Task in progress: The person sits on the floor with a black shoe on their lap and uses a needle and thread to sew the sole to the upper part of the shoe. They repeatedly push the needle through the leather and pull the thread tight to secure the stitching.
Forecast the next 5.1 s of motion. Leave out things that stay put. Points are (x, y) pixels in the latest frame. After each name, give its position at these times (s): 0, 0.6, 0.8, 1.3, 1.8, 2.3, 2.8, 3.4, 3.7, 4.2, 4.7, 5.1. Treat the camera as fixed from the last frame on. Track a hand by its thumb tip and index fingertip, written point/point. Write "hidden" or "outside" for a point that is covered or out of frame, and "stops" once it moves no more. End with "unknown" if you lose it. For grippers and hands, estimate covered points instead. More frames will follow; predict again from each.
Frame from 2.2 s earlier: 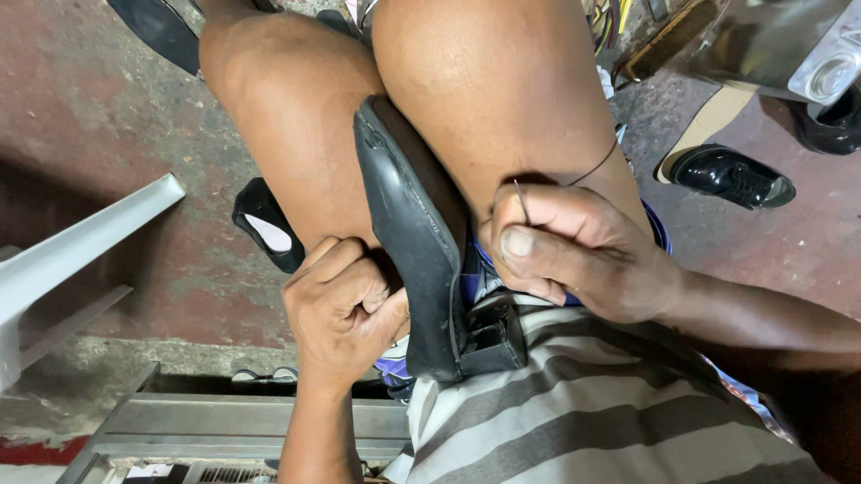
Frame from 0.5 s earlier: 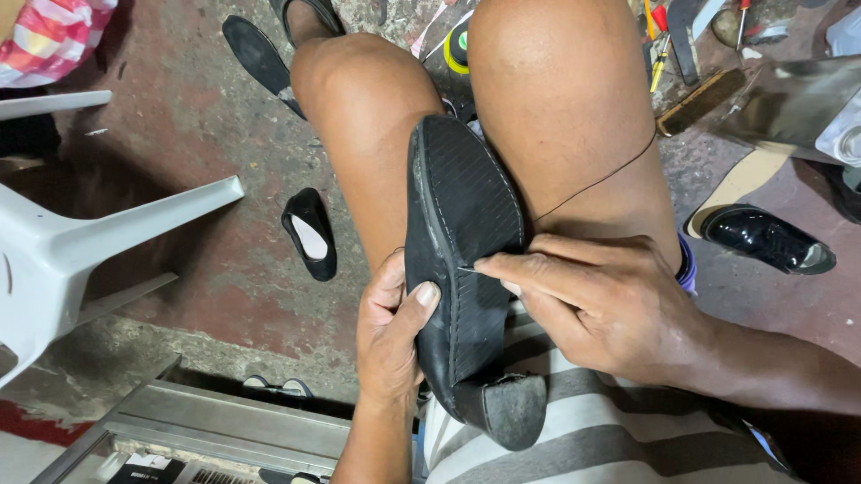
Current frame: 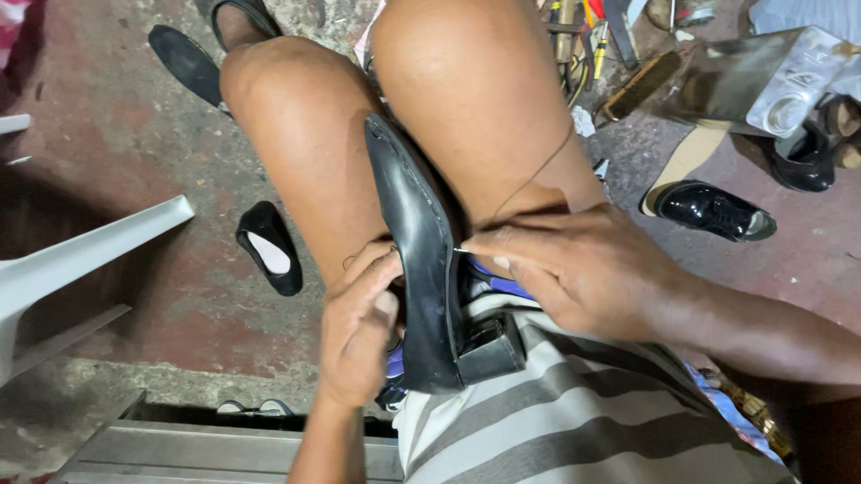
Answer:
black leather block-heel shoe: (428, 259) (426, 255) (431, 249) (429, 244) (426, 246) (421, 252) (430, 255) (412, 261) (377, 255) (369, 260) (370, 259) (388, 265)
stitching awl needle: (509, 258) (515, 245) (514, 243) (485, 241) (480, 251) (488, 246) (500, 240) (477, 250) (470, 264) (456, 269) (451, 269) (449, 272)
black sewing thread: (522, 188) (522, 188) (522, 188) (522, 188) (522, 188) (541, 165) (387, 270) (501, 179) (487, 182) (475, 188) (472, 196) (491, 190)
left hand: (399, 290)/(417, 253) (406, 292)/(411, 257) (409, 281)/(414, 253) (416, 273)/(417, 245) (412, 265)/(392, 247) (399, 285)/(391, 261) (223, 299)/(206, 298) (303, 259)/(314, 249) (350, 266)/(365, 248) (354, 293)/(357, 261) (359, 290)/(360, 270) (372, 279)/(379, 265)
right hand: (508, 265)/(474, 244) (496, 249)/(468, 244) (495, 247)/(466, 241) (466, 246)/(455, 241) (453, 250)/(453, 244) (460, 250)/(460, 244) (481, 251)/(465, 242) (459, 262)/(448, 261) (455, 277)/(444, 268) (447, 282)/(437, 269) (471, 293)/(447, 268) (452, 288)/(452, 263)

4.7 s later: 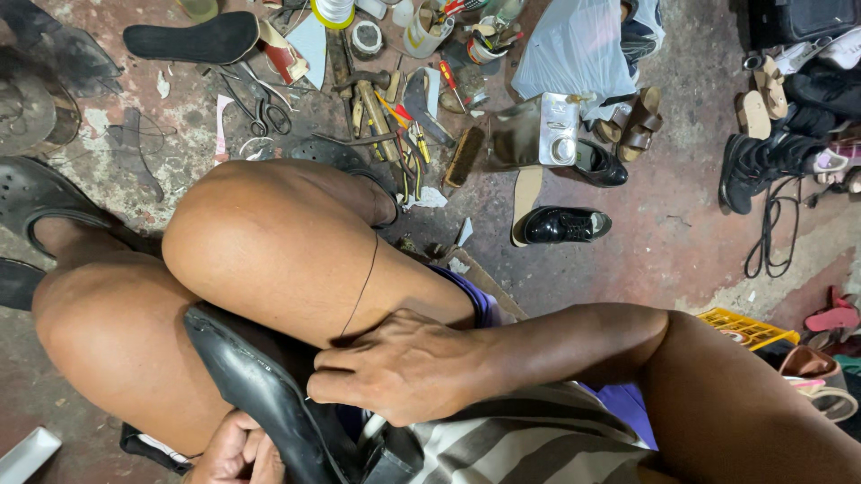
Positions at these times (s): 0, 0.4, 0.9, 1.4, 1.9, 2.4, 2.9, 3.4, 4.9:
black leather block-heel shoe: (280, 403) (295, 404) (301, 387) (273, 382) (297, 376) (284, 378) (292, 390) (298, 381) (303, 382)
stitching awl needle: (339, 389) (334, 395) (360, 348) (399, 333) (381, 378) (406, 356) hidden hidden (385, 364)
black sewing thread: (359, 298) (367, 290) (375, 263) (357, 336) (344, 374) (354, 390) (365, 331) (357, 323) (333, 342)
left hand: (279, 443)/(272, 421) (282, 427)/(285, 408) (331, 413)/(260, 389) (353, 399)/(296, 382) (299, 403)/(282, 396) (368, 404)/(303, 329) (367, 410)/(264, 336) (365, 404)/(265, 335) (290, 404)/(267, 420)
right hand: (367, 402)/(334, 390) (343, 409)/(334, 384) (363, 365)/(365, 332) (392, 356)/(422, 319) (369, 411)/(349, 361) (386, 387)/(379, 373) (498, 121)/(508, 115) (417, 345)/(387, 319) (387, 416)/(335, 304)

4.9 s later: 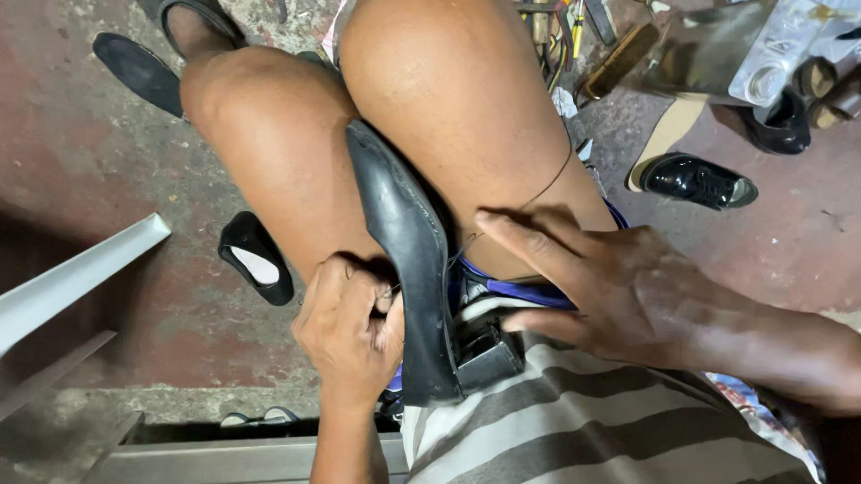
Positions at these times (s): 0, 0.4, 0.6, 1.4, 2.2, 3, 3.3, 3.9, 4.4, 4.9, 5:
black leather block-heel shoe: (421, 266) (421, 264) (422, 265) (412, 253) (411, 313) (427, 303) (421, 292) (429, 267) (426, 244) (420, 234) (419, 237)
stitching awl needle: (518, 280) (481, 268) (531, 245) (508, 194) hidden (490, 302) (504, 279) (504, 253) (493, 245) (462, 244) (461, 244)
black sewing thread: (471, 239) (545, 191) (478, 256) (540, 138) (502, 173) (502, 173) (502, 173) (502, 173) (502, 173) (493, 168) (493, 168)
left hand: (403, 281)/(382, 290) (341, 285)/(349, 314) (339, 302)/(356, 301) (406, 283)/(360, 301) (364, 343)/(365, 272) (416, 342)/(401, 282) (405, 345)/(415, 294) (418, 296)/(421, 233) (419, 281)/(421, 226) (412, 276)/(405, 231) (412, 274)/(404, 229)
right hand: (502, 329)/(482, 199) (469, 295)/(479, 256) (503, 255)/(516, 259) (471, 212)/(503, 233) (659, 136)/(623, 103) (491, 306)/(452, 289) (505, 286)/(466, 265) (504, 256)/(462, 249) (483, 262)/(441, 237) (449, 252)/(459, 245) (447, 253)/(453, 247)

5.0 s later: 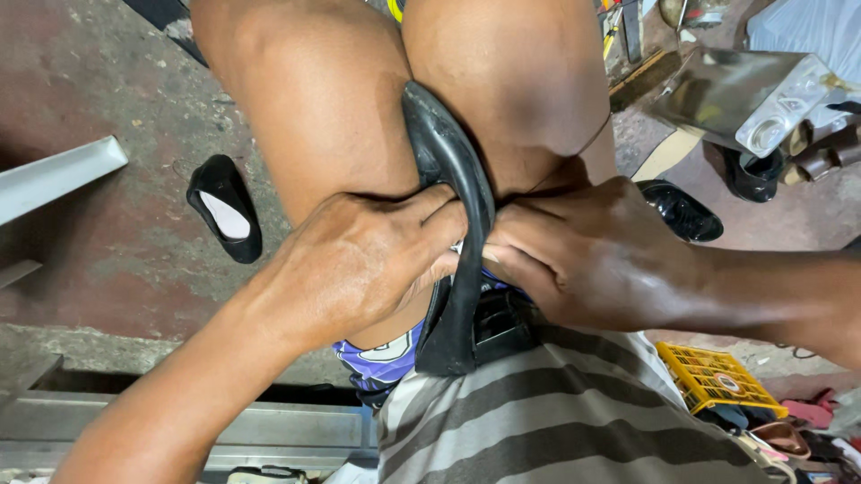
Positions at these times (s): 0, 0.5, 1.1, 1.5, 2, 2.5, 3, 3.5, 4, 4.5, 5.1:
black leather block-heel shoe: (474, 235) (482, 236) (469, 250) (460, 263) (452, 262) (450, 258) (455, 254) (453, 254) (487, 241) (504, 273) (505, 271)
stitching awl needle: (509, 249) (554, 248) (565, 245) (545, 252) (537, 264) (519, 263) (512, 255) (524, 242) (588, 234) (552, 271) (528, 237)
black sewing thread: (556, 175) (400, 270) (592, 152) (414, 276) (566, 157) (557, 167) (560, 167) (495, 223) (539, 225) (516, 265) (500, 261)
left hand: (456, 273)/(458, 223) (325, 288)/(328, 283) (429, 289)/(409, 273) (362, 262)/(386, 259) (433, 265)/(440, 258) (433, 264)/(435, 266) (436, 267)/(435, 261) (478, 290)/(412, 240) (554, 287)/(548, 264) (487, 300)/(476, 274) (547, 320)/(518, 214)
right hand: (492, 255)/(498, 250) (536, 251)/(520, 245) (526, 252)/(507, 249) (521, 259)/(501, 250) (524, 276)/(501, 255) (517, 276)/(499, 253) (501, 278)/(522, 257) (542, 244)/(576, 215) (579, 257)/(631, 240) (540, 292)/(539, 259) (572, 221)/(582, 213)

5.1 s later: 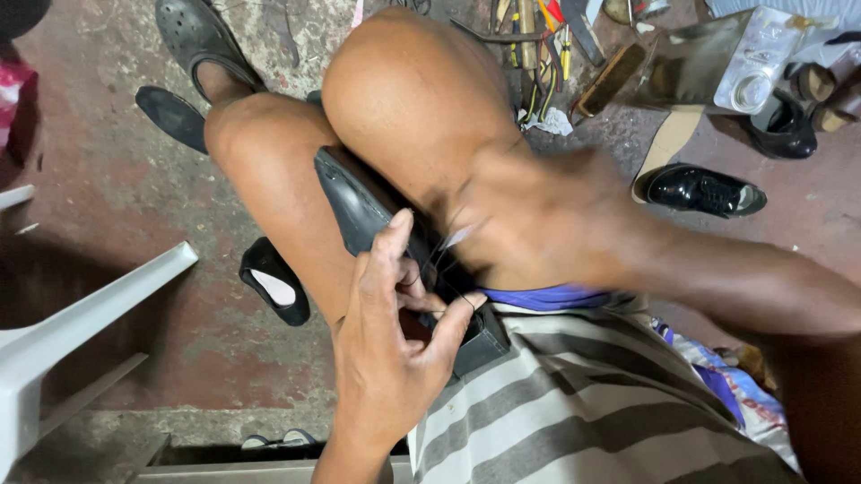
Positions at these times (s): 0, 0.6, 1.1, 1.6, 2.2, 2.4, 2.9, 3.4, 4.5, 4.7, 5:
black leather block-heel shoe: (410, 262) (398, 254) (400, 265) (390, 261) (400, 264) (405, 264) (398, 263) (397, 260) (387, 291) (399, 315) (404, 316)
stitching awl needle: (460, 237) (483, 229) (508, 221) (455, 256) (484, 259) (503, 260) (486, 245) (494, 179) (569, 195) (607, 185) (465, 294)
black sewing thread: (441, 262) (476, 226) (465, 235) (505, 199) (498, 188) (457, 237) (453, 261) (508, 130) (475, 184) stops
left hand: (475, 301)/(397, 213) (470, 291)/(388, 200) (358, 286)/(353, 266) (333, 293)/(329, 335) (378, 283)/(360, 268) (391, 278)/(371, 295) (349, 297)/(341, 313) (386, 277)/(371, 283) (359, 322)/(357, 293) (349, 331)/(353, 302) (368, 333)/(372, 306)
right hand: (492, 214)/(503, 206) (655, 172)/(611, 132) (493, 247)/(461, 184) (403, 300)/(401, 192) (456, 320)/(445, 187) (459, 317)/(445, 186) (466, 258)/(482, 255) (478, 179)/(485, 210) (576, 158)/(530, 157) (560, 188)/(536, 166) (472, 299)/(438, 283)

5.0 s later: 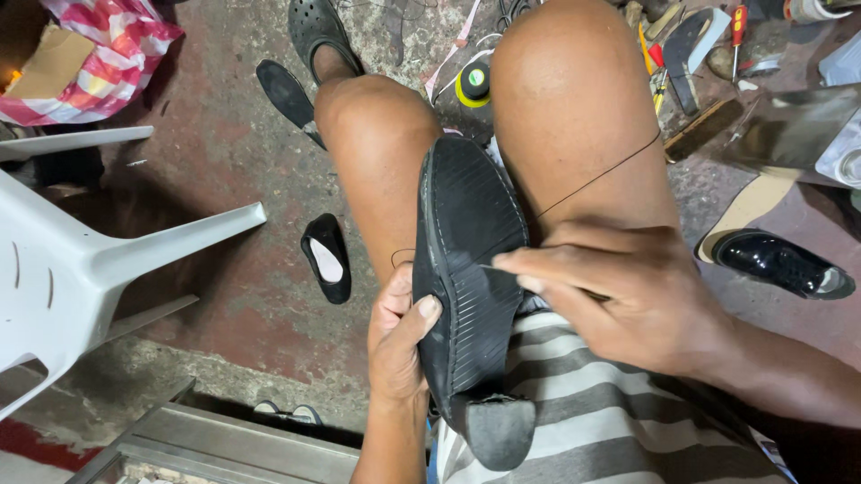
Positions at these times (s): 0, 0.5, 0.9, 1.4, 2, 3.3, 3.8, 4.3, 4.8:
black leather block-heel shoe: (468, 293) (468, 277) (475, 267) (474, 250) (475, 246) (482, 241) (478, 238) stops
stitching awl needle: (541, 277) (526, 274) (550, 249) (530, 239) (545, 230) (509, 224) stops
left hand: (433, 300)/(440, 277) (451, 301)/(449, 287) (480, 290)/(468, 265) (488, 283)/(469, 255) (491, 283)/(472, 238) (495, 255)/(479, 242) stops
right hand: (544, 285)/(518, 259) (516, 278)/(489, 252) (536, 250)/(510, 233) (520, 249)/(502, 228) (537, 239)/(501, 223) (528, 230)/(532, 210) (515, 226)/(529, 226) (517, 224)/(522, 230) (506, 229)/(514, 233)

